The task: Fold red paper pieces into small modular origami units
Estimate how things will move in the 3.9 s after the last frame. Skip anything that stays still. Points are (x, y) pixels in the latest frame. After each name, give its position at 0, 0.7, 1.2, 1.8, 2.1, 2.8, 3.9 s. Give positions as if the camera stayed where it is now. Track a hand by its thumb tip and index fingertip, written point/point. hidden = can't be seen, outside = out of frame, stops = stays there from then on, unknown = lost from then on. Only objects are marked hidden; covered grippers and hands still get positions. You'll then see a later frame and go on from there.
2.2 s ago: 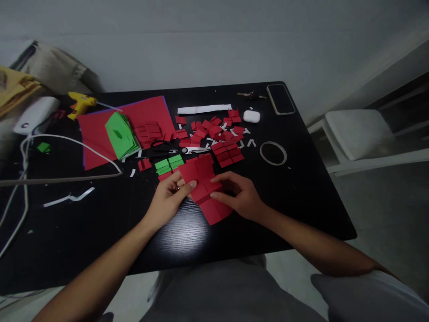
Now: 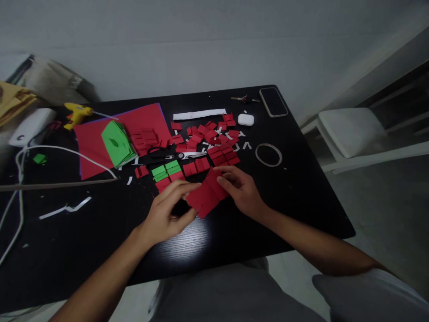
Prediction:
creased red paper piece: (207, 192) (199, 202) (200, 206) (200, 208) (200, 209) (212, 220) (215, 223)
left hand: (194, 205)/(202, 186) (195, 202)/(204, 189) (200, 210)/(204, 193) (197, 202)/(203, 195) (199, 203)/(202, 194) (196, 212)/(210, 195) (203, 217)/(201, 207)
right hand: (217, 179)/(213, 171) (208, 201)/(206, 180) (210, 199)/(206, 181) (208, 202)/(205, 183) (207, 204)/(205, 185) (206, 207)/(206, 193) (207, 208)/(207, 205)

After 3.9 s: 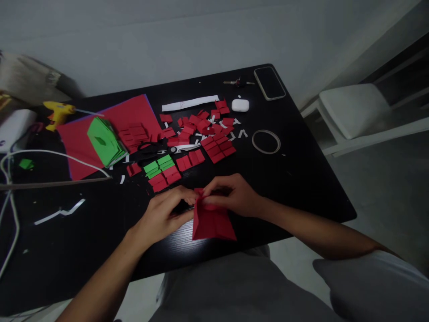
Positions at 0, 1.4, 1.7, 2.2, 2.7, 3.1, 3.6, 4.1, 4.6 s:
creased red paper piece: (211, 217) (210, 219) (213, 218) (213, 216) (212, 219) (216, 227) (207, 228) (205, 226) (204, 224)
left hand: (198, 212)/(197, 202) (198, 211)/(202, 212) (199, 210)/(199, 214) (200, 210)/(201, 203) (192, 209)/(201, 199) (199, 205)/(186, 207) (197, 222)/(190, 211) (197, 222)/(196, 215) (198, 220)/(198, 218)
right hand: (203, 203)/(203, 199) (206, 203)/(201, 205) (207, 202)/(203, 204) (206, 205)/(202, 189) (203, 204)/(202, 187) (201, 215)/(195, 207) (201, 224)/(197, 216) (200, 223)/(198, 215) (201, 223)/(202, 217)

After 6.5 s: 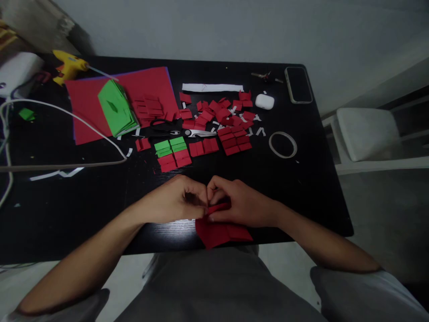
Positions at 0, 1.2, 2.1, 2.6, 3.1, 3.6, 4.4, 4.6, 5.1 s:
creased red paper piece: (218, 228) (219, 220) (219, 201) (218, 194) (216, 194) (218, 196) (220, 199) (222, 199) (217, 196)
left hand: (203, 213)/(205, 216) (198, 206)/(197, 207) (207, 182)/(208, 182) (206, 177)/(203, 180) (207, 178)/(206, 184) (207, 180)/(209, 185) (206, 188)/(212, 188) (207, 189)/(211, 190) (205, 180)/(203, 188)
right hand: (207, 222)/(210, 203) (212, 207)/(217, 195) (213, 182)/(228, 174) (213, 178)/(217, 168) (215, 177)/(215, 173) (214, 184)/(212, 179) (213, 188)/(213, 182) (214, 185)/(212, 182) (214, 182)/(216, 171)

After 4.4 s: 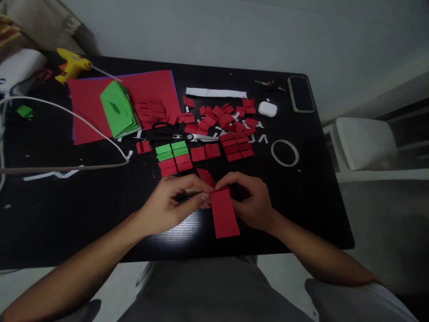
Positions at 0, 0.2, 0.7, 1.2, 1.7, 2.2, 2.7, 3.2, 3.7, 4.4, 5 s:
creased red paper piece: (222, 207) (223, 207) (219, 204) (221, 222) (215, 214) (215, 211) (218, 214) (217, 203) (216, 183) (214, 191) (211, 198)
left hand: (208, 196)/(214, 196) (209, 197)/(213, 198) (207, 187)/(205, 196) (200, 217)/(210, 211) (201, 215)/(201, 206) (199, 209)/(198, 205) (199, 210)/(201, 206) (195, 199)/(198, 197) (200, 207)/(213, 187) (204, 186)/(198, 185) (204, 183)/(204, 181)
right hand: (214, 195)/(215, 190) (216, 193)/(214, 190) (216, 189)/(218, 178) (212, 210)/(215, 189) (217, 202)/(215, 192) (233, 172)/(228, 182) (244, 232)/(215, 222) (242, 250)/(236, 213) (226, 177)/(227, 173) (222, 180)/(219, 180) (220, 187)/(217, 182)

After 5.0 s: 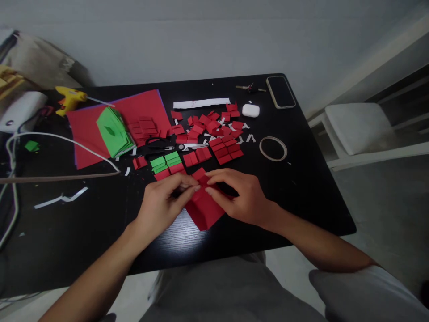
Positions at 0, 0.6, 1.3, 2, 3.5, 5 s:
creased red paper piece: (204, 201) (204, 196) (202, 197) (202, 197) (197, 224) (191, 240)
left hand: (197, 189)/(197, 187) (194, 189)/(199, 186) (194, 190)/(195, 188) (195, 188)/(193, 186) (199, 197)/(197, 197) (204, 214)/(201, 207)
right hand: (211, 190)/(208, 185) (216, 185)/(208, 180) (216, 191)/(209, 180) (209, 191)/(205, 183) (214, 205)/(207, 197) (216, 228)/(202, 223)

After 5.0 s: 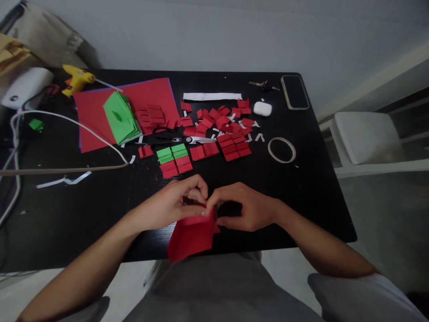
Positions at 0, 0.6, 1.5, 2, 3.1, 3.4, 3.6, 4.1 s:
creased red paper piece: (194, 233) (191, 236) (191, 236) (190, 235) (195, 247) (195, 247) (193, 249) (191, 256)
left hand: (208, 209)/(206, 202) (205, 218)/(209, 218) (206, 219)/(206, 219) (206, 217)/(206, 219) (206, 233)/(201, 235) (207, 231)/(201, 236) (206, 231)/(202, 237) (205, 238)/(203, 243)
right hand: (219, 224)/(207, 217) (219, 219)/(211, 226) (218, 218)/(211, 223) (218, 216)/(211, 219) (219, 227)/(210, 232) (219, 227)/(211, 232) (219, 228)/(211, 233) (218, 233)/(209, 241)

